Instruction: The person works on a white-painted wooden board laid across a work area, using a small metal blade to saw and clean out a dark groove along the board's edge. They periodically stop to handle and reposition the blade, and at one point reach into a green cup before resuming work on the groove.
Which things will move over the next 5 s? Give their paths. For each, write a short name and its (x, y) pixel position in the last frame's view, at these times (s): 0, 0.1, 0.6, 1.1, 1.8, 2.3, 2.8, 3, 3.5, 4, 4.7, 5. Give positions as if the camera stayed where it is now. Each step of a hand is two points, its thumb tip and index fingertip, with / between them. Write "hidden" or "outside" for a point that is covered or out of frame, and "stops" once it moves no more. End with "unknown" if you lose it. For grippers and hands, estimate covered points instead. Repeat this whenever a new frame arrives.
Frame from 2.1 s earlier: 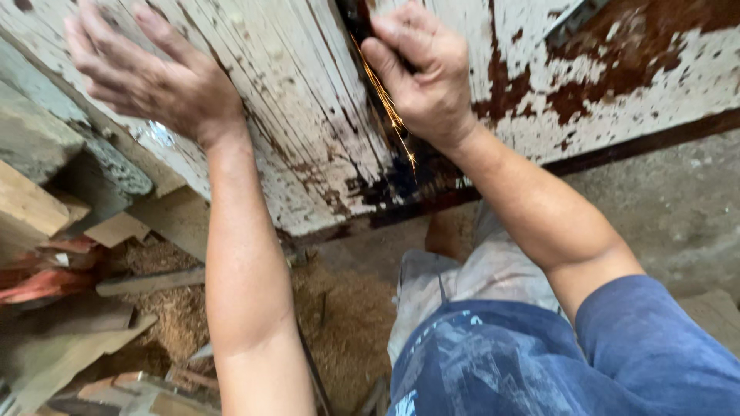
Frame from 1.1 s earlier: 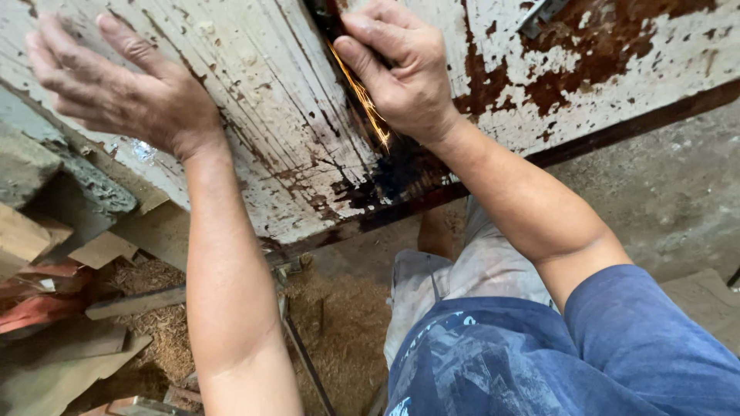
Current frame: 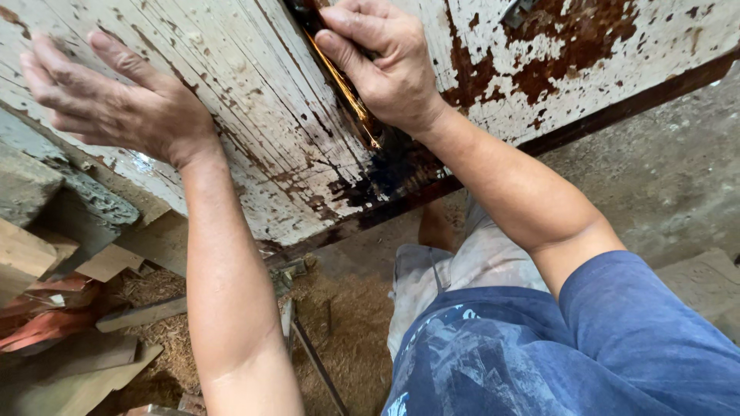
slotted metal planer blade: (318, 20) (319, 19) (319, 22) (316, 24) hidden hidden hidden (660, 83) (526, 379) outside outside outside
left hand: (101, 44)/(35, 39) (100, 44)/(33, 39) (100, 45)/(40, 39) (97, 47)/(36, 39) (99, 54)/(50, 34) (308, 249)/(333, 238) (499, 203)/(485, 188) (618, 210)/(549, 160) (502, 408)/(494, 389) outside outside outside

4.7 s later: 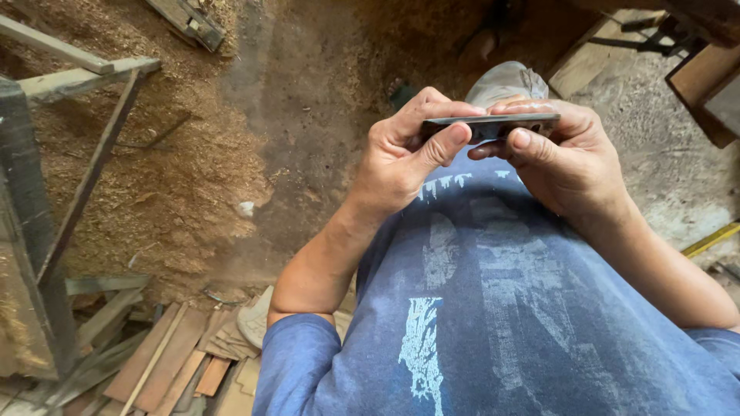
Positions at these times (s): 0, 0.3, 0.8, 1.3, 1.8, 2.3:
slotted metal planer blade: (490, 126) (499, 127) (521, 123) (535, 116) (544, 122) (546, 53)
left hand: (462, 136)/(472, 123) (466, 133)/(480, 119) (488, 133)/(505, 118) (506, 126)/(522, 114) (514, 130)/(532, 109) (545, 60)/(543, 25)
right hand: (523, 137)/(503, 120) (542, 139)/(522, 108) (574, 135)/(549, 121) (593, 135)/(572, 110) (580, 129)/(553, 118) (567, 78)/(551, 67)

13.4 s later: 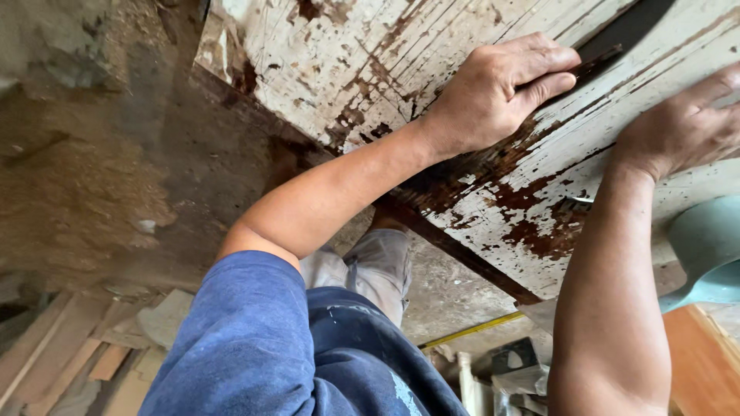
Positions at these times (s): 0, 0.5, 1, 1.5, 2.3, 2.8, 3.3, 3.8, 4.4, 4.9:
slotted metal planer blade: (575, 69) (585, 68) (582, 71) (589, 232) (697, 145) (608, 399) (369, 405) outside outside outside
left hand: (571, 82)/(577, 62) (578, 84)/(583, 61) (573, 80)/(574, 57) (599, 235)/(605, 206) (677, 159)/(675, 150) outside/(607, 405) outside outside outside outside

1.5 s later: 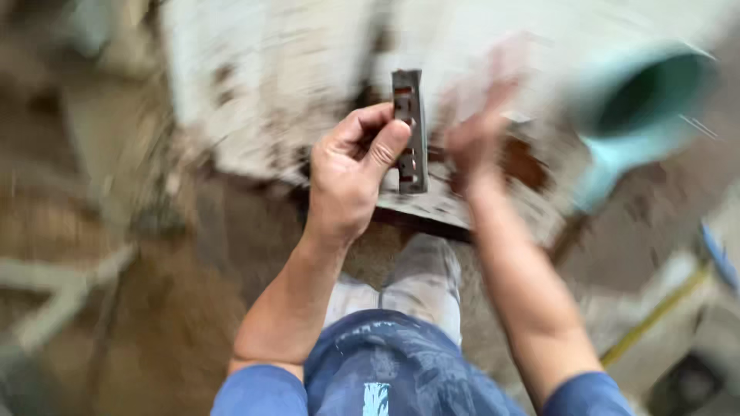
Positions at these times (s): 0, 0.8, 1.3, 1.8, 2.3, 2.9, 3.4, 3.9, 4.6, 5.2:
slotted metal planer blade: (409, 131) (567, 50) (522, 262) (337, 349) outside outside outside outside outside (409, 327)
left hand: (407, 127)/(412, 110) (562, 68)/(556, 63) (526, 291)/(504, 259) outside outside outside outside outside outside (380, 352)/(389, 341)
right hand: (465, 86)/(511, 53) (542, 291)/(538, 280) (532, 262)/(519, 232) (355, 352)/(346, 348) outside outside outside outside outside/(367, 402) (417, 336)/(407, 331)

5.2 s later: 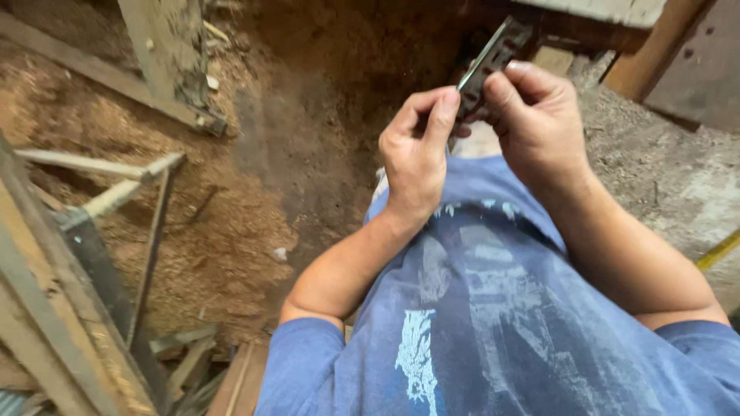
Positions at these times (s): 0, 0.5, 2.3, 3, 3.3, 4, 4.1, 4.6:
slotted metal planer blade: (486, 67) outside outside outside outside outside outside outside
left hand: (449, 100)/(458, 95) (473, 2)/(477, 5) unknown
right hand: (494, 83)/(482, 81) outside outside outside outside outside outside outside

